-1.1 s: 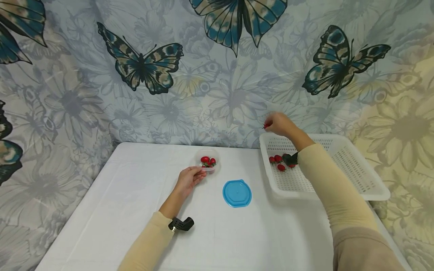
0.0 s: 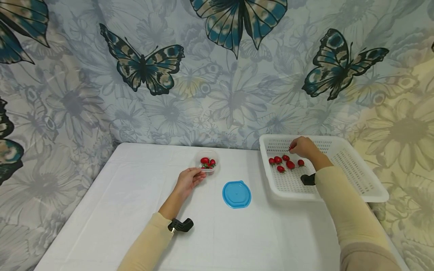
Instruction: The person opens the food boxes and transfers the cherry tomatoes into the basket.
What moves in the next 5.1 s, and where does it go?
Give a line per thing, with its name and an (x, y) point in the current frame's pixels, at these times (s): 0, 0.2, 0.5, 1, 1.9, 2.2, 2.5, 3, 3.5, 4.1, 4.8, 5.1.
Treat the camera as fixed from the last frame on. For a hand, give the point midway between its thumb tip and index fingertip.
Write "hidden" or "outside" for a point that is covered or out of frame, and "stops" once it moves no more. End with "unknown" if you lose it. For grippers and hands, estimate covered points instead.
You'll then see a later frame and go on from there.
small red cherry tomato: (292, 149) (293, 152) (294, 156) (295, 160) stops
right hand: (297, 150) (298, 154) (300, 157) (301, 161) (301, 157) (291, 152) (280, 148) (261, 145) (242, 145) (223, 150) (211, 157) (208, 159)

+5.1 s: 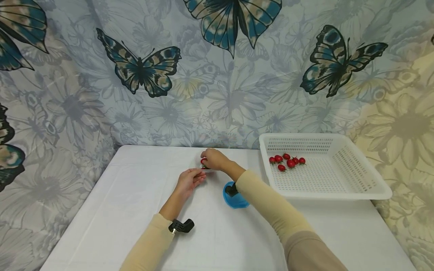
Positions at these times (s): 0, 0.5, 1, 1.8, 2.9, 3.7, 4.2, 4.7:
large oval red cherry tomato: (203, 160) (203, 161) (202, 160) (201, 163) (201, 157) (206, 152) (212, 145) (221, 136)
right hand: (208, 160) (209, 163) (210, 163) (209, 165) (206, 160) (210, 154) (216, 147) (225, 138)

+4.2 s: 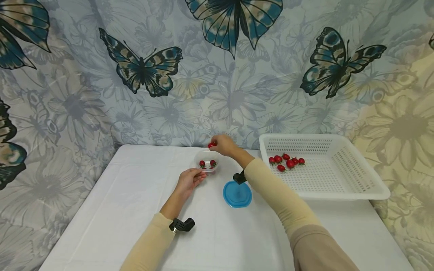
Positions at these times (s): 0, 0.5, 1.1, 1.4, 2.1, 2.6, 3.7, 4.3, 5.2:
large oval red cherry tomato: (212, 145) (221, 136) (239, 123) (249, 123) (267, 131) (279, 141) (301, 165) (301, 169) (300, 170)
right hand: (216, 147) (226, 138) (244, 126) (254, 126) (273, 134) (285, 143) (305, 164) (306, 169) (297, 153)

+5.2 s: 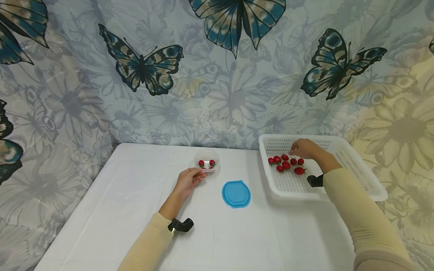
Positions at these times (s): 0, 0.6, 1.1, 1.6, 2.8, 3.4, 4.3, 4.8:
right hand: (297, 154) (270, 142) (246, 142) (226, 146) (206, 163) (205, 165) (206, 164) (207, 159)

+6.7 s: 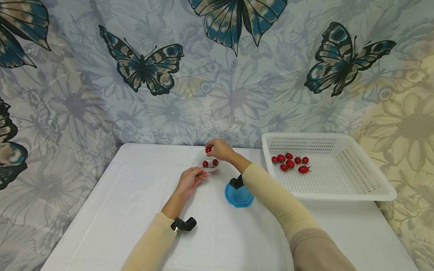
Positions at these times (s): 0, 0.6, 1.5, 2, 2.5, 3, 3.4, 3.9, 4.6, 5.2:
red cherry tomato: (208, 150) (227, 140) (266, 138) (278, 148) (275, 161) (275, 167) (275, 169) stops
right hand: (211, 151) (231, 141) (271, 139) (283, 150) (282, 164) (280, 169) (280, 171) (282, 155) (260, 137) (233, 140)

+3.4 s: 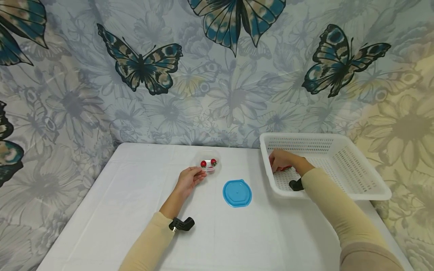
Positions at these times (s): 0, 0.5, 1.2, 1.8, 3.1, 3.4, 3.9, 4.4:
right hand: (278, 171) (280, 155) (258, 137) (231, 140) (207, 163) stops

